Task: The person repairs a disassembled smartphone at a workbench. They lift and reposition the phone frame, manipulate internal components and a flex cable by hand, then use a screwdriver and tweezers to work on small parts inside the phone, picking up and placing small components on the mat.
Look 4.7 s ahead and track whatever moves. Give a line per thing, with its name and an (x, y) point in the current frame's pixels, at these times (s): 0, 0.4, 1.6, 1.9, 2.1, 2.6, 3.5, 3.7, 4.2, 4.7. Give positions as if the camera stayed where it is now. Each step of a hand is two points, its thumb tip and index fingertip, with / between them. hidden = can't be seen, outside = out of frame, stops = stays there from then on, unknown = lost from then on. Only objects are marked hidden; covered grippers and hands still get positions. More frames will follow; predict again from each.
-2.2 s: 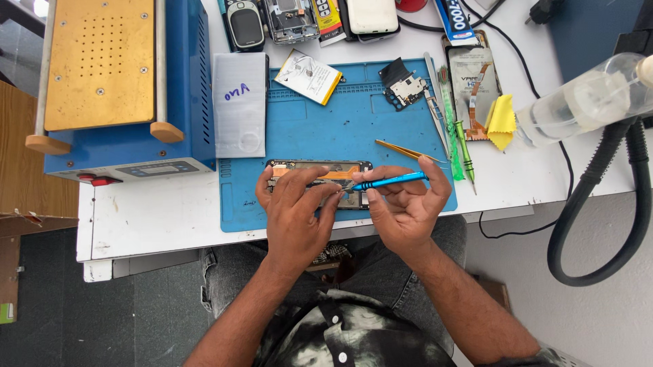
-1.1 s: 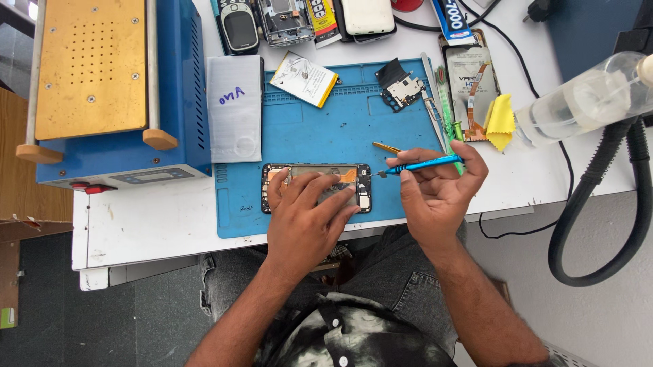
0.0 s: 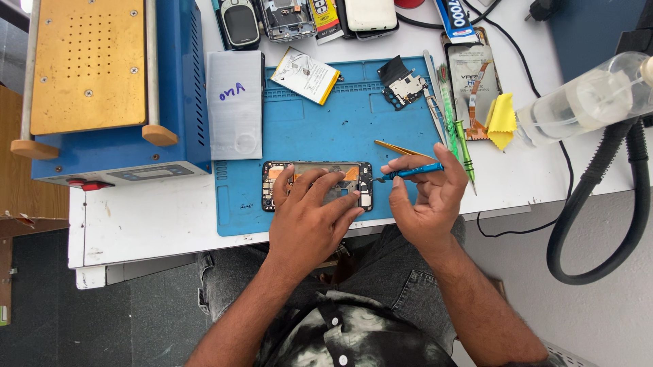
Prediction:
blue precision screwdriver: (412, 171) (399, 172) (387, 163) (385, 163) (385, 161) (384, 161) (438, 107) (387, 76) (359, 49) (390, 170)
left hand: (360, 213)/(354, 198) (360, 215)/(359, 197) (362, 221)/(360, 203) (366, 232)/(356, 219) (367, 231)/(359, 214) (363, 228)/(364, 208) (363, 227)/(363, 208) (363, 224)/(363, 208) (361, 216)/(358, 204) (348, 210)/(337, 193)
right hand: (399, 180)/(436, 147) (393, 181)/(415, 148) (382, 168)/(384, 122) (380, 174)/(375, 127) (379, 170)/(375, 121) (373, 173)/(371, 127) (418, 115)/(450, 66) (375, 101)/(373, 84) (341, 78)/(335, 62) (384, 179)/(381, 158)

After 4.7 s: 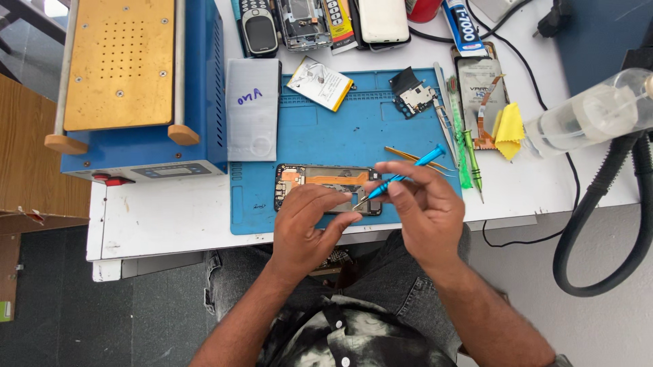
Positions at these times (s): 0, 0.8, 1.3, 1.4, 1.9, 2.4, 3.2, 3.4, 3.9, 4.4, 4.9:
blue precision screwdriver: (400, 177) (400, 193) (400, 195) (400, 193) (443, 178) (433, 183) (420, 189) (419, 189) (397, 189) (397, 182) (399, 181)
left hand: (357, 216)/(347, 198) (350, 212)/(349, 207) (351, 212)/(349, 205) (354, 212)/(350, 203) (370, 232)/(364, 218) (367, 225)/(357, 216) (367, 229)/(358, 222) (367, 229)/(358, 222) (370, 228)/(368, 211) stops
right hand: (394, 186)/(391, 166) (389, 204)/(392, 183) (382, 206)/(452, 170) (382, 204)/(457, 166) (429, 182)/(487, 153) (417, 189)/(470, 156) (404, 196)/(449, 165) (404, 197)/(447, 167) (392, 197)/(395, 172) (391, 186)/(391, 149) (388, 191)/(388, 147)

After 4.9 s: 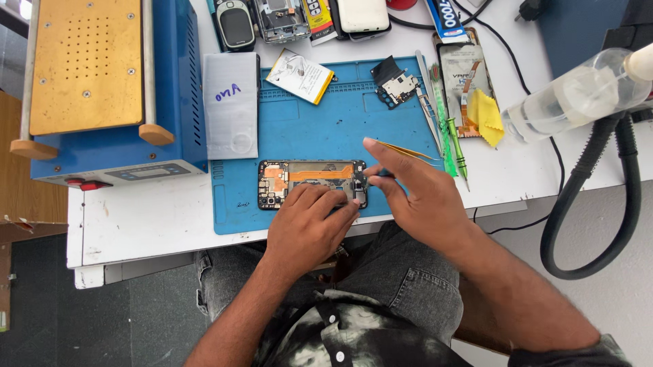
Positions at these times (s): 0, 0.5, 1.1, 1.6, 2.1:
left hand: (355, 217)/(356, 203) (356, 220)/(351, 210) (356, 220)/(351, 210) (356, 219)/(351, 209) (319, 207)/(315, 197)

